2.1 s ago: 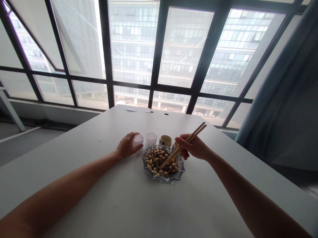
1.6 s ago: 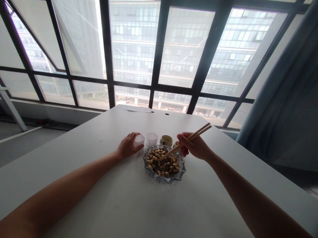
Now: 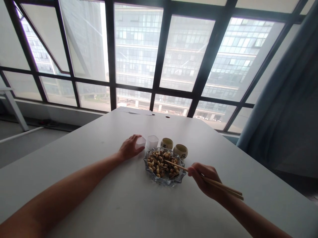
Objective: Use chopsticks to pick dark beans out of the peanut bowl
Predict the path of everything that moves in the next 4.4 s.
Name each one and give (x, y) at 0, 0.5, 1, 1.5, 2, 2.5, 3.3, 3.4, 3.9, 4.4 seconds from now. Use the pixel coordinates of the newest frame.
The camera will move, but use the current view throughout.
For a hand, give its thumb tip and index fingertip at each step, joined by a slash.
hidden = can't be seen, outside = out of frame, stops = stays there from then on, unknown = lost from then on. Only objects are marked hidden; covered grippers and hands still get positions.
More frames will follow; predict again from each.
pair of wooden chopsticks: (204, 178) (206, 179) (203, 175) (203, 171) (207, 160) (208, 159) (213, 175) (217, 164) (217, 157) (218, 156)
right hand: (190, 168)/(191, 178) (193, 167)/(193, 179) (191, 165)/(189, 175) (190, 162)/(191, 173) (204, 149)/(199, 158) (206, 148)/(200, 157) (201, 167)/(198, 171) (208, 153)/(203, 161) (214, 145)/(206, 154) (213, 145)/(206, 153)

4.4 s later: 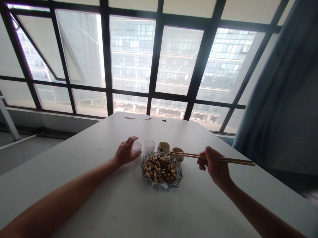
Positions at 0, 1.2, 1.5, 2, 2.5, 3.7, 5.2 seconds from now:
pair of wooden chopsticks: (212, 158) (188, 149) (184, 148) (185, 157) (189, 153) (187, 155) (199, 154)
small dark bean: (171, 153) (156, 141) hidden hidden hidden hidden hidden
left hand: (140, 150)/(138, 138) (154, 147)/(155, 135) (154, 148)/(154, 136) (153, 146)/(149, 138) (140, 151)/(136, 141) stops
right hand: (206, 147)/(201, 156) (180, 141)/(179, 150) (176, 140)/(174, 148) (177, 147)/(182, 163) (179, 146)/(182, 156) (175, 150)/(181, 161) (186, 146)/(189, 157)

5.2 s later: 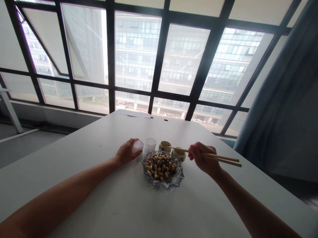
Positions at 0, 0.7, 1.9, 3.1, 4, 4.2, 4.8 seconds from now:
pair of wooden chopsticks: (203, 155) (202, 154) (178, 153) (190, 154) (194, 153) (197, 152) (193, 154)
right hand: (190, 145)/(192, 157) (189, 146)/(191, 158) (165, 144)/(168, 156) (179, 150)/(184, 162) (182, 146)/(184, 158) (186, 144)/(186, 156) (180, 148)/(184, 160)

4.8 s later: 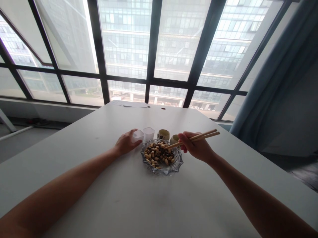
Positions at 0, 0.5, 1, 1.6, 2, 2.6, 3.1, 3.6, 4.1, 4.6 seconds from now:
pair of wooden chopsticks: (192, 140) (189, 141) (191, 139) (189, 144) (190, 146) (195, 138) (196, 132) (199, 136) (201, 134) (201, 133)
left hand: (140, 141)/(137, 130) (141, 140)/(137, 130) (141, 140)/(137, 130) (141, 140)/(137, 130) (141, 140)/(137, 130) (141, 140)/(138, 130) (139, 141)/(137, 127) (140, 140)/(135, 128) (139, 140)/(135, 129) (147, 135)/(142, 122)
right hand: (179, 135)/(182, 146) (177, 136)/(179, 146) (178, 135)/(181, 146) (176, 141)/(181, 151) (175, 144)/(184, 153) (181, 131)/(183, 143) (192, 120)/(189, 133) (186, 128)/(186, 139) (188, 126)/(187, 137) (190, 125)/(188, 136)

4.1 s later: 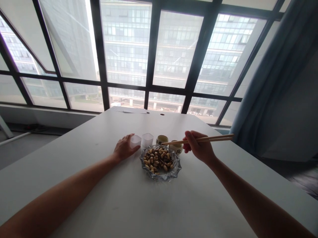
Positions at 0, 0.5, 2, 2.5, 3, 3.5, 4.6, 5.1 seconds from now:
pair of wooden chopsticks: (197, 140) (197, 139) (179, 143) (185, 147) (187, 140) (185, 144) (194, 132) (199, 141)
left hand: (138, 146)/(134, 135) (146, 141)/(141, 129) (152, 142)/(151, 131) (149, 141)/(145, 133) (140, 143)/(135, 134) stops
right hand: (185, 132)/(185, 143) (186, 131)/(185, 142) (171, 136)/(170, 144) (175, 139)/(181, 153) (176, 134)/(178, 144) (173, 141)/(178, 150) (191, 120)/(191, 131) (182, 136)/(187, 146)

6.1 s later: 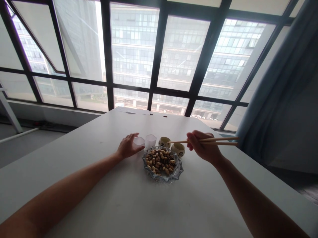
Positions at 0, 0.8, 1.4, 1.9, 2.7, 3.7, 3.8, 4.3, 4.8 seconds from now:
pair of wooden chopsticks: (202, 141) (204, 145) (186, 150) (186, 149) (195, 170) (189, 169) (186, 169) (186, 171) (185, 172)
translucent plastic cup: (139, 143) (139, 151) (139, 151) (139, 151) (141, 145) stops
translucent plastic cup: (151, 141) (155, 137) (155, 139) (150, 141) stops
small dark bean: hidden (169, 133) (161, 137) hidden hidden hidden hidden hidden hidden
left hand: (144, 147)/(139, 134) (155, 143)/(159, 130) (157, 144)/(158, 130) (155, 141)/(151, 132) (141, 143)/(135, 136) (141, 148)/(136, 138) stops
right hand: (187, 136)/(191, 147) (191, 135)/(190, 144) (177, 144)/(176, 150) (177, 141)/(181, 155) (187, 164)/(189, 173) (186, 159)/(185, 168) (187, 159)/(185, 168) (189, 162)/(187, 171) (183, 165)/(185, 176)

